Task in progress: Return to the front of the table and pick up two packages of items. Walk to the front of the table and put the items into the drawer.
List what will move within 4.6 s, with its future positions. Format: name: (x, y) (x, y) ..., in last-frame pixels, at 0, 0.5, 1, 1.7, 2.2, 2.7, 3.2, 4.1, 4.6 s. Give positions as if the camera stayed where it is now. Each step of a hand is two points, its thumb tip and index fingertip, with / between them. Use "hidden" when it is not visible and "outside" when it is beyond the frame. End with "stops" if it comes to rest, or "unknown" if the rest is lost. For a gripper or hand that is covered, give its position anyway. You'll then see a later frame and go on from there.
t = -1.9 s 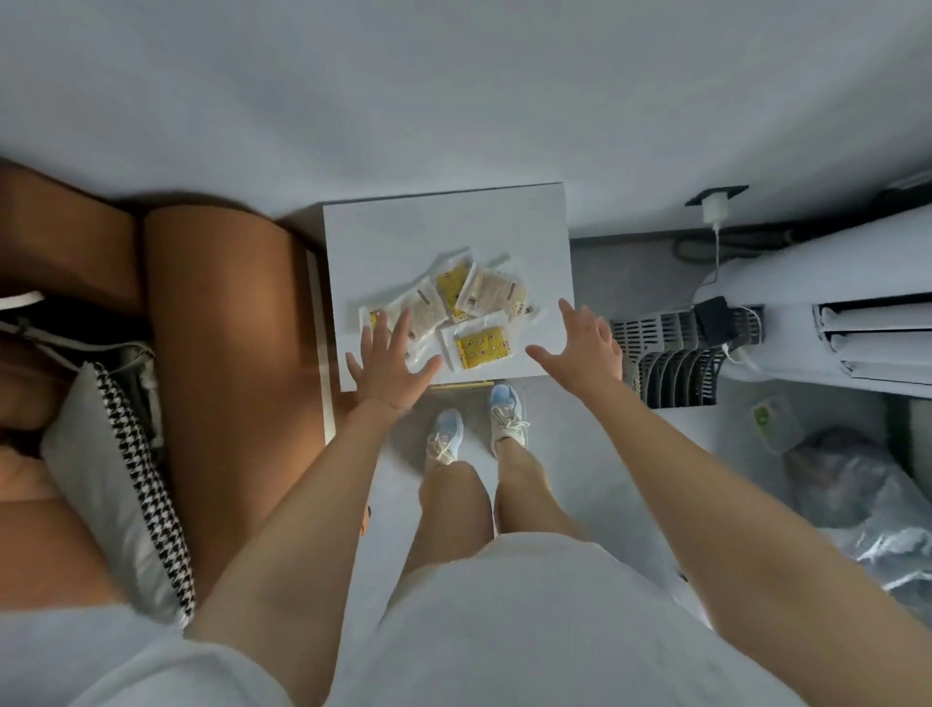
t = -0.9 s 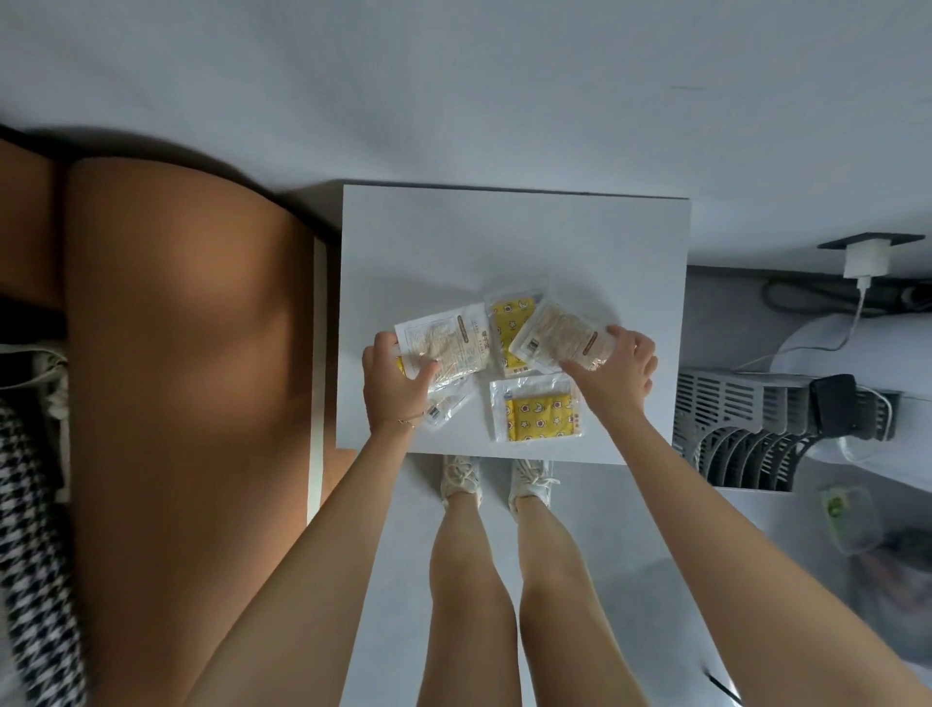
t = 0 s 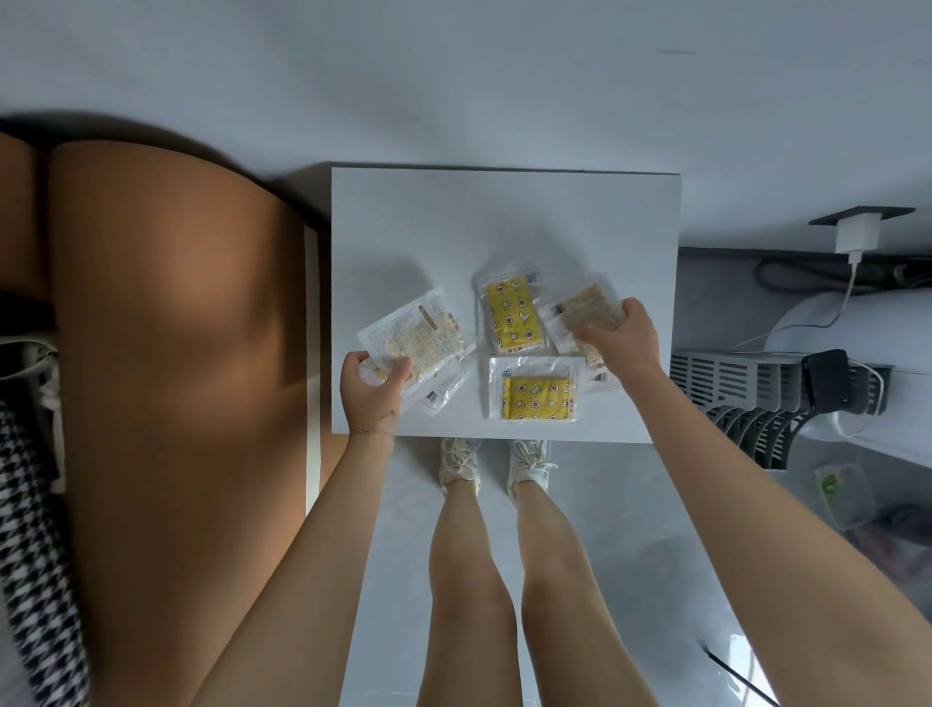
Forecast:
beige snack packets: (417, 341) (434, 369) (395, 530) outside outside outside outside outside outside
beige snack packets: (587, 321) (662, 317) (662, 447) outside outside outside outside outside outside
left hand: (409, 358)/(383, 355) (421, 392)/(393, 383) (379, 588)/(345, 530) outside outside outside outside outside outside
right hand: (579, 333)/(602, 315) (658, 333)/(665, 325) (682, 465)/(667, 423) outside outside outside outside outside outside

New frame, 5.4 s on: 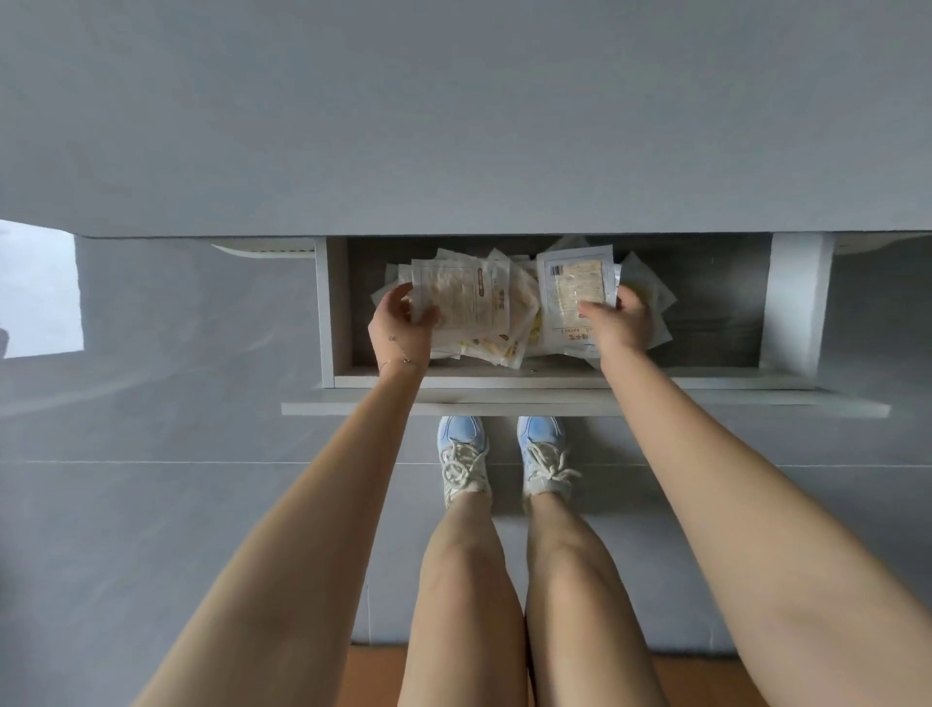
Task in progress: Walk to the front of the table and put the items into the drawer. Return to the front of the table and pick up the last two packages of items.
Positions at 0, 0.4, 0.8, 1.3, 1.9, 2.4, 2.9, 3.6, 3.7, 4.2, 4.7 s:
beige snack packets: (578, 296) (596, 308) hidden hidden hidden hidden hidden hidden hidden hidden hidden
left hand: (437, 307)/(413, 286) (411, 366)/(343, 287) outside unknown
right hand: (579, 305)/(599, 289) (603, 328)/(688, 245) outside/(407, 248) unknown

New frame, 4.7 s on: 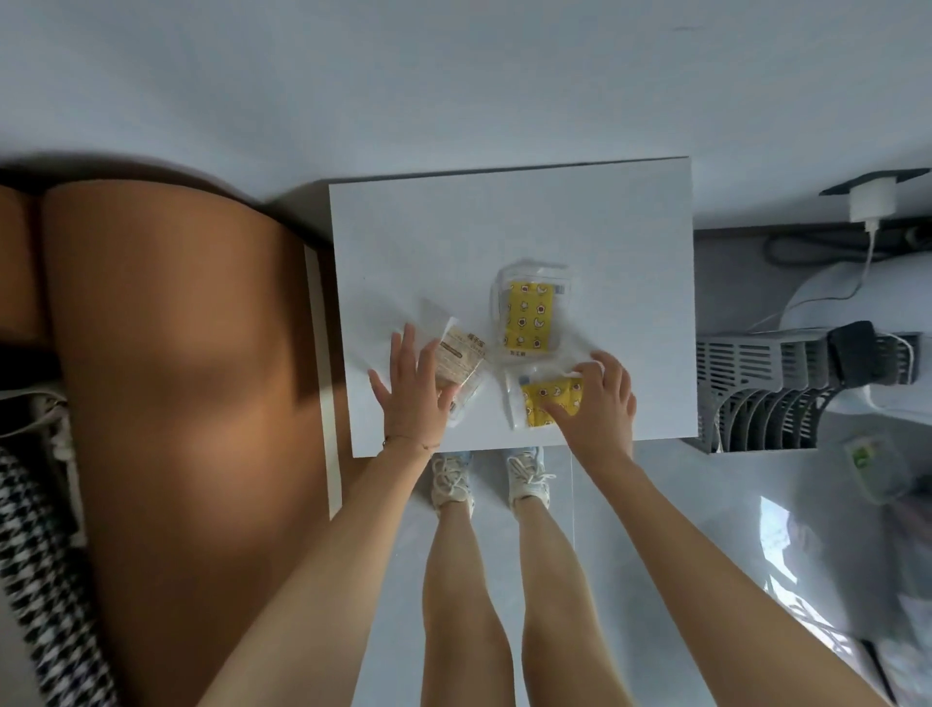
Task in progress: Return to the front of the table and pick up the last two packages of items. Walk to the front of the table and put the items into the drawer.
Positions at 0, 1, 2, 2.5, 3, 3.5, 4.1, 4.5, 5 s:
beige snack packets with white edges: (456, 360) (474, 318) (492, 359) (479, 384) (400, 541) outside outside outside outside
yellow snack packets: (549, 398) (549, 330) (544, 354) (571, 372) (559, 453) outside outside outside outside
left hand: (455, 382)/(435, 342) (485, 323)/(478, 313) (507, 367)/(499, 342) (488, 389)/(480, 372) (381, 582)/(377, 550) outside outside outside outside
right hand: (543, 401)/(575, 368) (561, 327)/(583, 329) (558, 354)/(578, 353) (581, 379)/(578, 366) (564, 460)/(571, 440) outside outside outside outside

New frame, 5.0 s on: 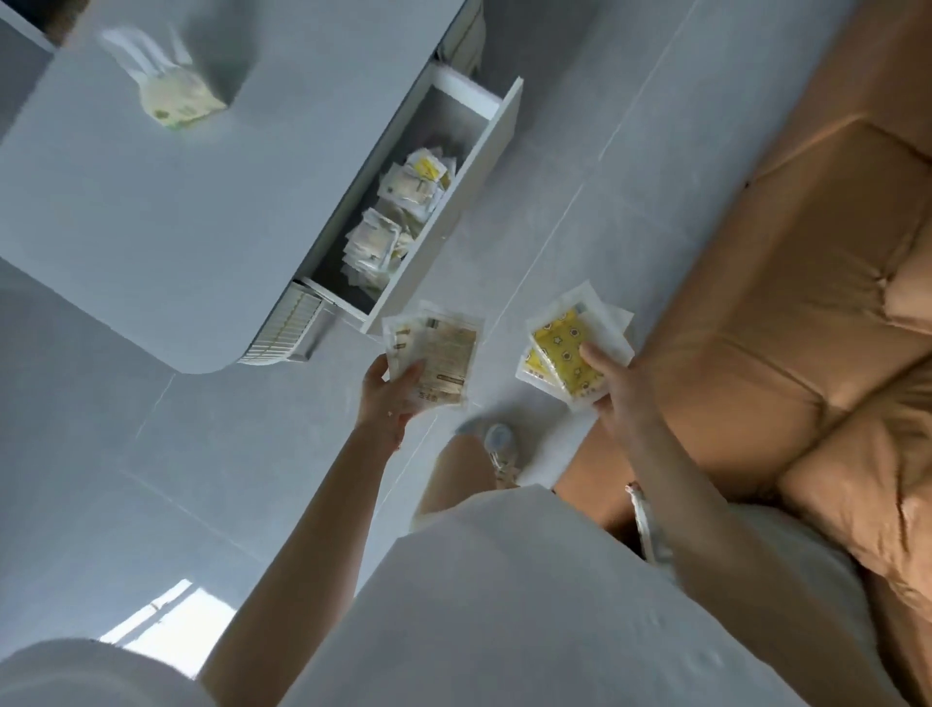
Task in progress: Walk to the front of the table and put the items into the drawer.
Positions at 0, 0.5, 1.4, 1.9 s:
beige snack packets with white edges: (434, 359) (373, 227) (391, 195) (396, 195)
yellow snack packets: (574, 347) (494, 151) (432, 143) (426, 163)
left hand: (426, 369)/(420, 357) (366, 223)/(361, 230) (385, 197)/(380, 207) (394, 202)/(387, 205)
right hand: (575, 346)/(577, 338) (495, 150)/(496, 143) (430, 141)/(438, 145) (424, 158)/(440, 152)

